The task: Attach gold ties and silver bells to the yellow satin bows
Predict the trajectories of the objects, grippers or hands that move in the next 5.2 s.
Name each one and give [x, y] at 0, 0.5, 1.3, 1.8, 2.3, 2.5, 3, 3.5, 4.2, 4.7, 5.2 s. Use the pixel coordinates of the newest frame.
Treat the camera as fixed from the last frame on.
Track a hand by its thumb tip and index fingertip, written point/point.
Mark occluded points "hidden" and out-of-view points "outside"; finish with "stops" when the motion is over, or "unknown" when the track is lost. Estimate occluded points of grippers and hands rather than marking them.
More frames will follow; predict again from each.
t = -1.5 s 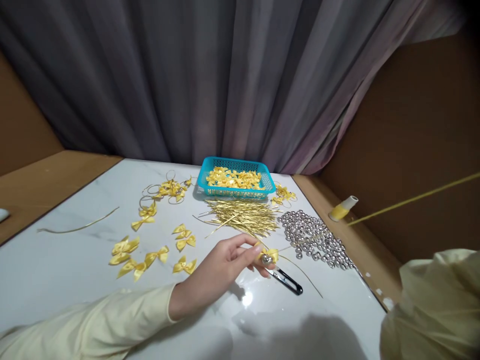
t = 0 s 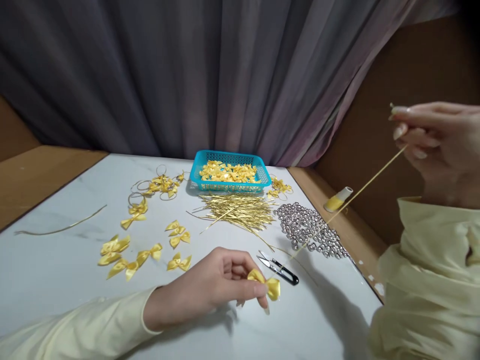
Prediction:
yellow satin bow with silver bell: [265, 285] [256, 271] [256, 276] [259, 278] [260, 278] [261, 278] [261, 266] [260, 265] [259, 280] [260, 277] [260, 285]
needle with yellow thread: hidden [328, 225] [262, 256] [264, 256] [265, 257] [265, 257] [266, 251] [266, 251] [264, 262] [264, 258] [262, 262]
left hand: [272, 289]/[266, 294] [259, 272]/[258, 281] [257, 275]/[255, 284] [259, 275]/[257, 285] [261, 275]/[259, 285] [261, 275]/[260, 286] [260, 264]/[263, 274] [263, 257]/[264, 277] [262, 262]/[254, 286] [263, 262]/[253, 284] [260, 270]/[242, 289]

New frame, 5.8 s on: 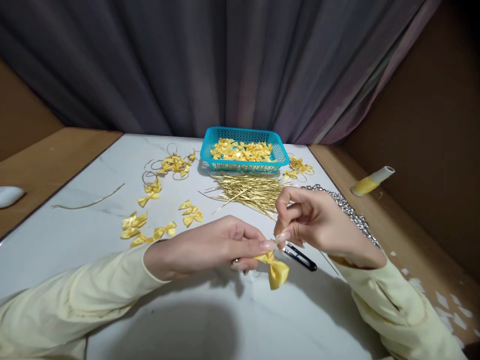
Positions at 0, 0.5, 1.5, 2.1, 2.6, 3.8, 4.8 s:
yellow satin bow with silver bell: [274, 267] [273, 268] [269, 261] [265, 251] [264, 253] [263, 249] [263, 248]
needle with yellow thread: [275, 244] [275, 242] [272, 237] [266, 227] [263, 223] [263, 224] [269, 220]
left hand: [274, 252]/[250, 271] [272, 254]/[253, 273] [272, 235]/[267, 260] [266, 227]/[262, 252] [265, 228]/[266, 254] [263, 225]/[264, 256] [262, 225]/[244, 260]
right hand: [279, 238]/[290, 225] [275, 239]/[289, 222] [270, 234]/[292, 218] [267, 232]/[279, 215] [264, 221]/[266, 218] [263, 225]/[266, 208] [271, 216]/[278, 201]

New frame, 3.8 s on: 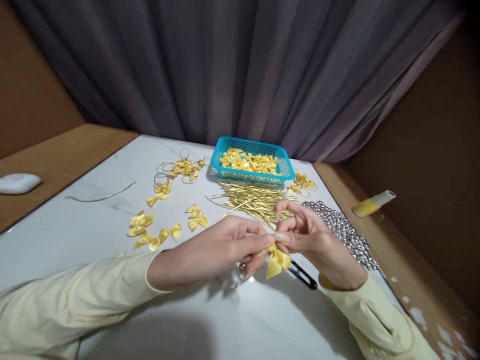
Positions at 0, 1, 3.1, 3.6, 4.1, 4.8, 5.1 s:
yellow satin bow with silver bell: [275, 260] [277, 259] [280, 211] [284, 203] [305, 241] [305, 248] [309, 255]
needle with yellow thread: [275, 236] [280, 233] hidden hidden hidden outside outside
left hand: [277, 237]/[275, 267] [277, 237]/[258, 269] [276, 202]/[276, 210] [283, 195]/[283, 201] [306, 224]/[307, 249] [306, 230]/[306, 256] [308, 236]/[309, 265]
right hand: [276, 237]/[279, 221] [283, 229]/[289, 215] unknown

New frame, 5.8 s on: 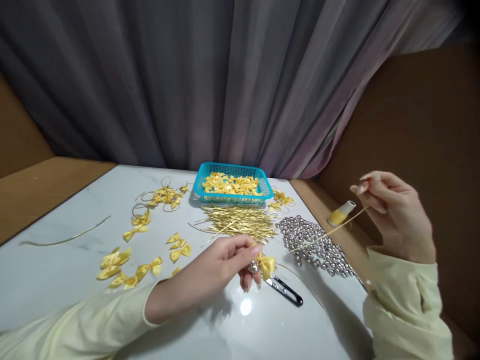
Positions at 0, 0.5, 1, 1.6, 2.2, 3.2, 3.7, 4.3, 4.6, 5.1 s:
yellow satin bow with silver bell: [263, 264] [254, 274] [257, 275] [257, 276] [258, 288] [258, 290] [256, 288] [254, 284] [255, 288] [256, 296]
needle with yellow thread: [334, 230] [268, 254] [265, 255] [266, 256] [264, 262] [262, 266] [259, 262] [258, 257] [259, 258] [261, 266]
left hand: [265, 246]/[261, 267] [257, 256]/[252, 279] [260, 260]/[255, 281] [259, 261]/[254, 280] [259, 265]/[252, 293] [260, 266]/[251, 294] [260, 264]/[247, 291] [257, 261]/[248, 285] [258, 263]/[245, 289] [260, 268]/[250, 301]
right hand: [365, 181]/[364, 182] [270, 252]/[282, 265] [270, 248]/[281, 264] [269, 248]/[283, 264] [262, 253]/[276, 266] [260, 260]/[272, 273] [258, 255]/[266, 267] [257, 252]/[266, 261] [258, 251]/[268, 261] [260, 257]/[271, 273]

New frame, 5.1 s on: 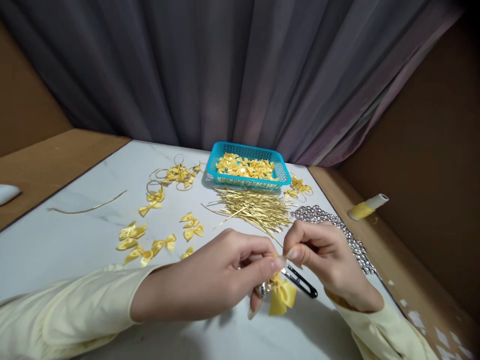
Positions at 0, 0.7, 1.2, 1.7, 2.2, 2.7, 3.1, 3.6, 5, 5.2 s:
yellow satin bow with silver bell: [279, 293] [281, 304] [280, 282] [275, 264] [275, 273] [272, 278] [271, 281] [275, 294] [277, 290] [277, 288]
needle with yellow thread: [285, 259] [289, 272] [283, 247] [278, 243] [280, 252] [277, 241] [281, 243] [284, 252] [285, 248] [284, 244]
left hand: [285, 261]/[271, 297] [283, 272]/[272, 309] [287, 253]/[275, 283] [274, 243]/[263, 270] [280, 251]/[267, 276] [279, 250]/[261, 276] [278, 251]/[257, 280] [281, 264]/[268, 293] [281, 260]/[276, 289] [279, 258]/[278, 287]
right hand: [286, 249]/[296, 267] [301, 262]/[304, 284] [283, 239]/[289, 254] [281, 232]/[288, 253] [283, 244]/[288, 264] [280, 238]/[287, 259] [283, 243]/[292, 265] [285, 249]/[289, 271] [288, 245]/[292, 268] [287, 245]/[291, 270]

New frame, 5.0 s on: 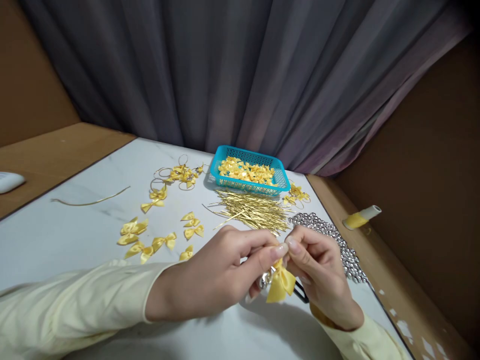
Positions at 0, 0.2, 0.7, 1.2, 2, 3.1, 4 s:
yellow satin bow with silver bell: [279, 281] [279, 280] [278, 289] [279, 290] [281, 276] [283, 296] [284, 294]
left hand: [283, 254]/[278, 281] [282, 252]/[279, 280] [282, 256]/[276, 285] [282, 258]/[275, 288] [284, 247]/[282, 275] [287, 263]/[284, 291] [285, 260]/[279, 287]
right hand: [290, 243]/[292, 264] [288, 242]/[292, 265] [289, 248]/[290, 273] [290, 252]/[291, 277] [294, 231]/[290, 258] [292, 245]/[294, 281] [294, 244]/[296, 269]

